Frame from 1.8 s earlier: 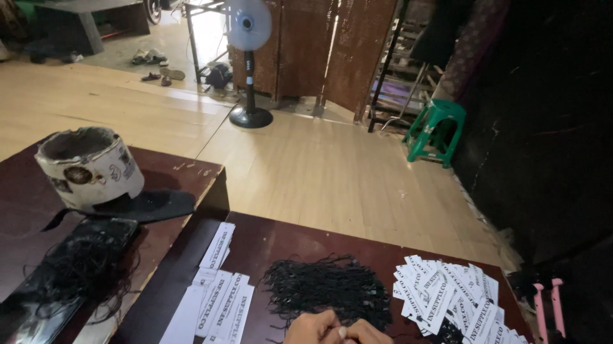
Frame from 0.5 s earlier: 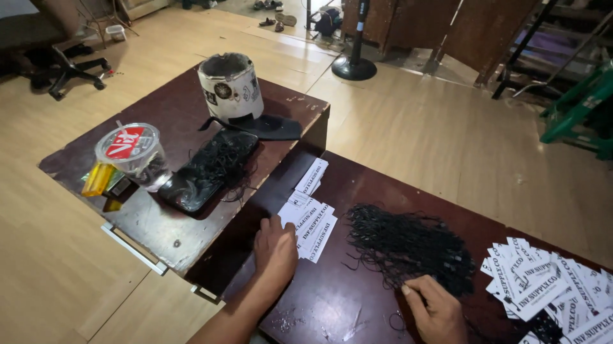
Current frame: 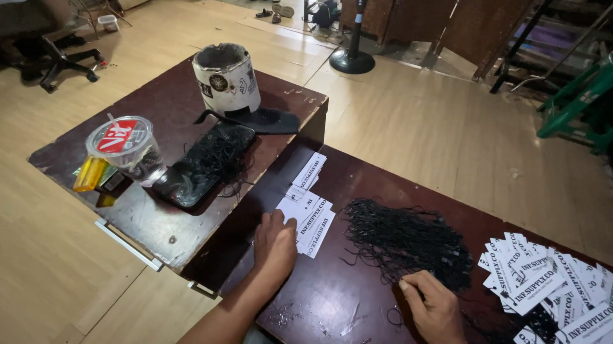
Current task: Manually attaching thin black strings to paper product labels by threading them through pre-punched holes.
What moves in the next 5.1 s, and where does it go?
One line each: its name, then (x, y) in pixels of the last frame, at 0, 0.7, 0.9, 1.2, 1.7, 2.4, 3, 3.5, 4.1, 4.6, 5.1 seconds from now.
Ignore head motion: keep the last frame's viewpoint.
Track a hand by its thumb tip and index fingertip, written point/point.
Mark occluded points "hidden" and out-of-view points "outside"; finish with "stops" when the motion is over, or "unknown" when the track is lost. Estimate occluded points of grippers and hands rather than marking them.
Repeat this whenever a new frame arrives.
white printed paper label: hidden (298, 217) (320, 215) (368, 254) (402, 278) (398, 293) (384, 301) (428, 251) (479, 247) outside (585, 289)
thin black string: (396, 303) (396, 305) (396, 305) (398, 304) (405, 303) (404, 302) (400, 301) (402, 264) (436, 277) (505, 305) (527, 327)
left hand: (291, 234)/(291, 226) (290, 222)/(294, 221) (319, 230)/(318, 221) (363, 252)/(360, 254) (415, 268)/(428, 270) (415, 271)/(414, 277) (409, 270)/(404, 276) (374, 218)/(369, 226) (405, 268)/(400, 268) (407, 263)/(408, 263) (395, 246)/(398, 246)
right hand: (404, 283)/(402, 288) (405, 283)/(402, 287) (406, 284)/(402, 287) (413, 279)/(409, 283) (429, 271)/(425, 275) (425, 273)/(421, 278) (417, 282)/(415, 275) (441, 274)/(440, 278) (489, 275)/(493, 268) outside (582, 307)/(582, 302)

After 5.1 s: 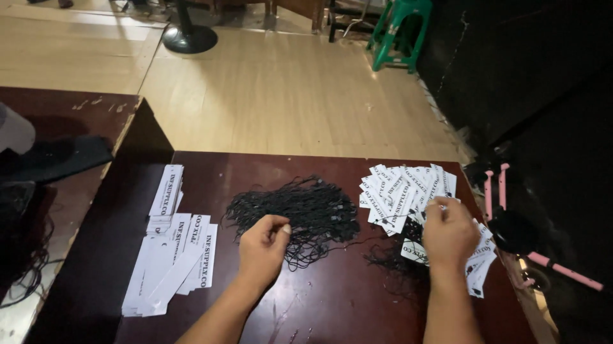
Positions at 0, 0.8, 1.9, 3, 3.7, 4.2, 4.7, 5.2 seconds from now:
thin black string: hidden hidden hidden (305, 247) (313, 245) (335, 221) (314, 253) (320, 242)
left hand: (286, 228)/(289, 226) (288, 251)/(286, 248) (291, 250)/(286, 245) (279, 237)/(282, 226) (308, 250)/(307, 224) (285, 227)/(288, 229) (313, 247)/(306, 252) (298, 232)/(300, 233)
right hand: (433, 205)/(432, 201) (306, 247)/(303, 245) (305, 248)/(310, 252) (322, 233)/(318, 230) (321, 238)/(320, 237) (350, 222)/(344, 219) (314, 261)/(307, 234) (333, 240)/(331, 246)

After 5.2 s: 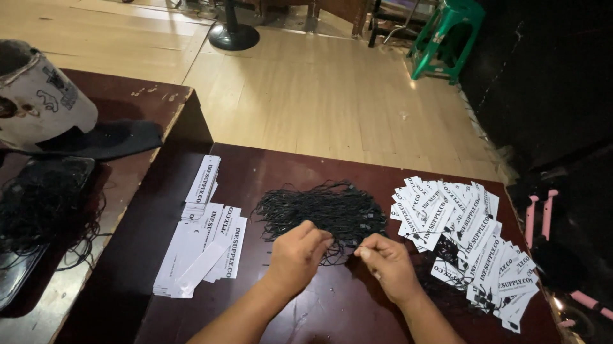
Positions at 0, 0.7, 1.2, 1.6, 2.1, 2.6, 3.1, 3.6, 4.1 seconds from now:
thin black string: (349, 250) (337, 273) (339, 277) (341, 274) (351, 271) (352, 271) (337, 280) (346, 285) (346, 285)
left hand: (328, 237)/(330, 239) (337, 260)/(341, 244) (335, 257)/(341, 243) (331, 249)/(327, 252) (324, 249)/(329, 247) (323, 246)/(327, 242) (320, 240)/(324, 238) (233, 245)/(220, 240) (213, 252)/(198, 252)
right hand: (361, 250)/(359, 256) (348, 261)/(346, 248) (342, 262)/(340, 265) (349, 251)/(348, 258) (359, 244)/(353, 246) (354, 247)/(353, 251) (341, 255)/(341, 263) stops

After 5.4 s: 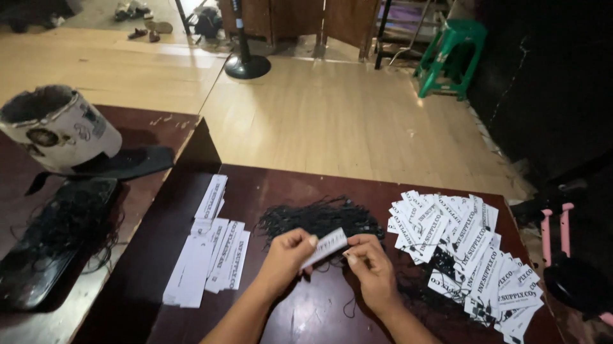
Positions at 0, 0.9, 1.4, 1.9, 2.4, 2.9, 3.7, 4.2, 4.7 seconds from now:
white printed paper label: (324, 248) (334, 251) (325, 274) (326, 276) (324, 284) (334, 286) (331, 286) stops
left hand: (318, 240)/(313, 252) (330, 248)/(330, 234) (337, 256)/(342, 250) (336, 261)/(341, 254) (334, 260)/(336, 264) (335, 259)/(331, 263) stops
right hand: (351, 255)/(349, 260) (348, 257)/(347, 264) (347, 258)/(348, 266) (343, 259)/(345, 268) stops

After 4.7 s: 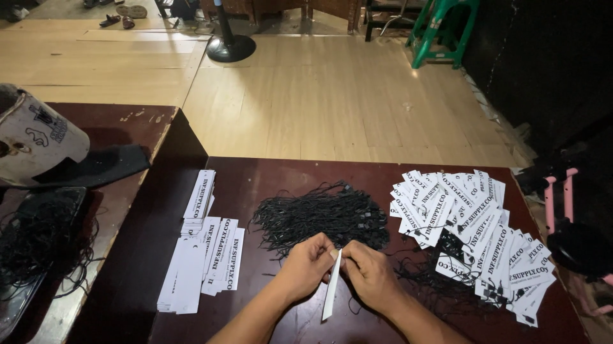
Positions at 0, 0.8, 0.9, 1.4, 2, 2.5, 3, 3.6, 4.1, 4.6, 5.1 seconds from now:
white printed paper label: (331, 285) (339, 288) (341, 288) (345, 286) (340, 286) (341, 286) (340, 285) (338, 285) (330, 287) (329, 247) (343, 243)
thin black string: (351, 292) (353, 293) (354, 294) (356, 298) (353, 295) (353, 296) (352, 295) (352, 296) (352, 296) (327, 253) (336, 257)
left hand: (336, 252)/(331, 260) (337, 253)/(332, 260) (337, 253)/(333, 260) (337, 253)/(333, 260) (336, 252)/(332, 259) (336, 253)/(333, 259) (335, 252)/(333, 258) (335, 251)/(331, 257) (331, 250)/(330, 251) (305, 222)/(301, 230) (327, 244)/(322, 250)
right hand: (346, 257)/(345, 264) (347, 253)/(343, 261) (347, 254)/(342, 262) (348, 254)/(342, 261) (345, 255)/(341, 261) (346, 255)/(342, 260) (347, 256)/(341, 259) (347, 260)/(333, 243) (345, 261)/(339, 254) (340, 259)/(345, 267) (349, 252)/(348, 259)

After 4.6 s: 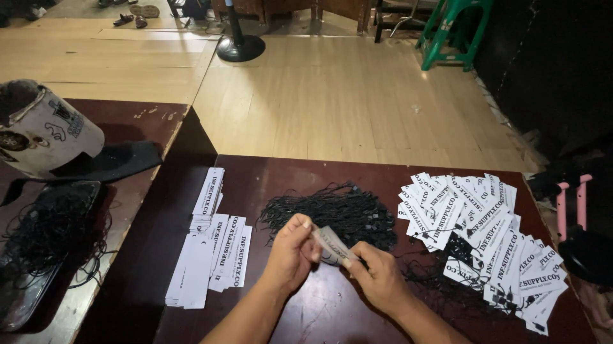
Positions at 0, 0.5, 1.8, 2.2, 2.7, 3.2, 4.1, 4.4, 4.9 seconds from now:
white printed paper label: (335, 247) (349, 243) (362, 229) (361, 224) (431, 200) (493, 215) (471, 210) stops
thin black string: (332, 252) (342, 257) (353, 264) (338, 250) (378, 244) (448, 264) hidden hidden hidden
left hand: (312, 221)/(308, 229) (333, 244)/(327, 250) (350, 260)/(346, 266) (314, 227)/(310, 236) (335, 250)/(330, 258) (343, 256)/(344, 259) (335, 253)/(340, 249) stops
right hand: (346, 259)/(351, 267) (355, 252)/(354, 259) (363, 247)/(363, 260) (361, 246)/(363, 258) (415, 222)/(410, 239) (492, 229)/(498, 224) (360, 256)/(353, 243) (358, 256)/(350, 240) (356, 252)/(363, 257)

